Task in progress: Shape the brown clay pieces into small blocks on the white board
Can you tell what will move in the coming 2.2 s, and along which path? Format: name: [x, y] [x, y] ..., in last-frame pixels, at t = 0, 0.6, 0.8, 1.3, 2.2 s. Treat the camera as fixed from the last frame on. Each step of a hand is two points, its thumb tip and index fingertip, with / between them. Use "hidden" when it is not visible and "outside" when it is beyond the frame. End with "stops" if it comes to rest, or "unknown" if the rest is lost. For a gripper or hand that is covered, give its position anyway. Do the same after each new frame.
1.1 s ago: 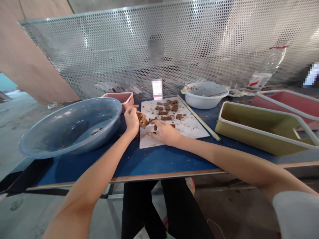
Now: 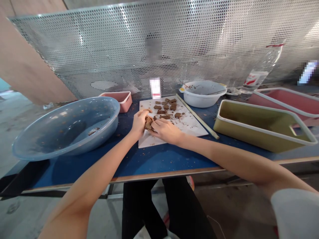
left hand: [149, 112]/[151, 113] [145, 112]/[144, 111] [145, 112]/[143, 109] stops
right hand: [148, 131]/[153, 130] [147, 125]/[155, 130] [147, 123]/[156, 133] [146, 122]/[154, 129] [150, 125]/[156, 129]

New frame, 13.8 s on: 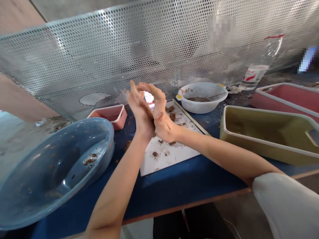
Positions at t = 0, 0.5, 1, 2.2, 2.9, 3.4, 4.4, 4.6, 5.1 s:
small brown clay block: [151, 117] [156, 118] [182, 122] [171, 141] stops
right hand: [156, 119]/[143, 81] [160, 108]/[144, 80] [197, 70]/[186, 46] [176, 142]/[173, 139] [177, 145]/[172, 142] [175, 144]/[172, 140] [172, 146]/[172, 141] stops

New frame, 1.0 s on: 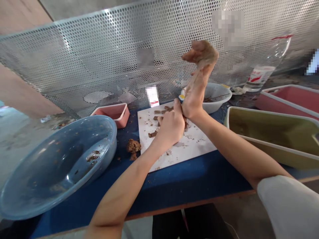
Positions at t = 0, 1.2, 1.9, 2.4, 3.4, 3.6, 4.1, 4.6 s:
small brown clay block: [184, 121] [173, 141] [174, 141] [174, 141] [175, 141] [174, 141] [174, 142] [175, 145]
left hand: [179, 103]/[185, 108] [154, 134]/[156, 147] stops
right hand: [203, 69]/[192, 45] [178, 141]/[175, 138] [178, 144]/[174, 142] [177, 144]/[174, 139] [174, 145]/[174, 140] [172, 142]/[174, 141] [172, 144]/[174, 141] [177, 147]/[176, 141]

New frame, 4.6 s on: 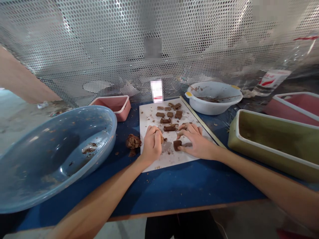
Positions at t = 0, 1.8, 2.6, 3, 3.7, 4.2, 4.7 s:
left hand: [158, 131]/[160, 144] [169, 143]/[177, 142] [172, 145]/[178, 141] [172, 145]/[179, 141] [172, 145]/[180, 141] [166, 142]/[175, 142] [167, 141]/[175, 144]
right hand: [179, 147]/[178, 140] [242, 129]/[233, 123] [197, 146]/[179, 150] [202, 143]/[182, 149] [201, 143]/[182, 150] [188, 152]/[175, 148] [184, 151]/[175, 147]

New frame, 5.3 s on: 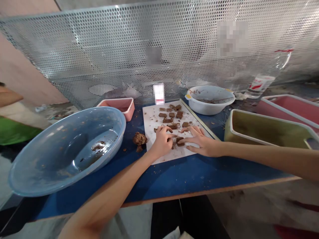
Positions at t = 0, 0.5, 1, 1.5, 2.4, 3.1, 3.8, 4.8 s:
right hand: [186, 147]/[177, 143] [187, 147]/[177, 140] [187, 143]/[178, 134] [188, 145]/[177, 137] [189, 143]/[180, 136] [185, 145]/[178, 138] [191, 145]/[180, 138] [190, 147]/[180, 141]

